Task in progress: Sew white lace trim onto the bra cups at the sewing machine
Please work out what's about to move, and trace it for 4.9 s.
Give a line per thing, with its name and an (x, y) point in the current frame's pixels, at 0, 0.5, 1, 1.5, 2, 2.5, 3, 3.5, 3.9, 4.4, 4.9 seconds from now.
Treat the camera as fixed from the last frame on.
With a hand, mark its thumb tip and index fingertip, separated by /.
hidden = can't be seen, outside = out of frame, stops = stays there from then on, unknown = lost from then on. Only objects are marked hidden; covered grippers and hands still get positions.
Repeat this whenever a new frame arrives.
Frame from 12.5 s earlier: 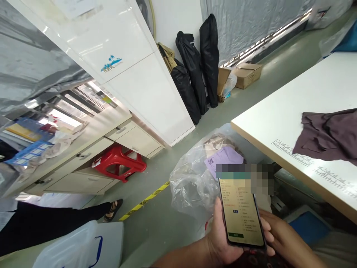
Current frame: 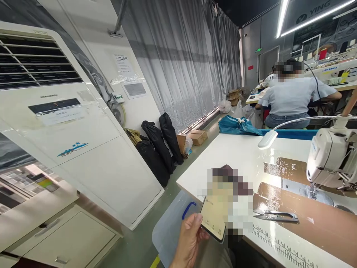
black smartphone: (216, 211) outside (243, 228) (238, 188) (237, 190) (236, 193) (236, 193) (237, 194) (237, 193) (237, 195) (239, 195)
left hand: (202, 214)/(206, 223) outside (216, 213)/(270, 249) (219, 180)/(253, 191) (218, 182)/(247, 189) (217, 183)/(248, 191) (217, 183)/(250, 191) (218, 183)/(250, 191) (220, 184)/(246, 185) (219, 184)/(252, 193) (219, 185)/(251, 189)

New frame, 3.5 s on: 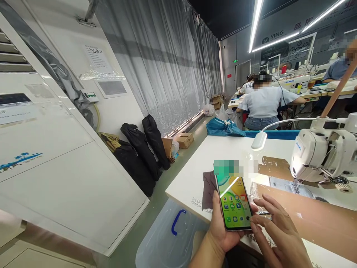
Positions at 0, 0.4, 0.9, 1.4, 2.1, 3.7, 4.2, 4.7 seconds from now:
left hand: (214, 190)/(247, 195) (216, 191)/(243, 189) (215, 191)/(250, 198) (216, 193)/(248, 193) (216, 191)/(249, 194) (215, 190)/(255, 203) (216, 190)/(254, 200) (216, 190)/(253, 199)
right hand: (255, 226)/(251, 220) (243, 229)/(237, 210) (251, 231)/(248, 227) (257, 214)/(249, 200) (249, 225)/(241, 209) unknown

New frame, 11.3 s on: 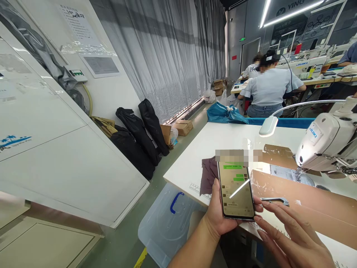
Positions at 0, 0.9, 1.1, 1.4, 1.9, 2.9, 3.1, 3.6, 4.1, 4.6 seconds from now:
right hand: (265, 234)/(257, 220) (267, 233)/(258, 219) (266, 232)/(257, 219) (266, 233)/(258, 219) (265, 231)/(256, 218) (264, 229)/(255, 214) (268, 230)/(258, 217) (268, 231)/(259, 218) (261, 209)/(255, 189) (257, 205)/(252, 187)

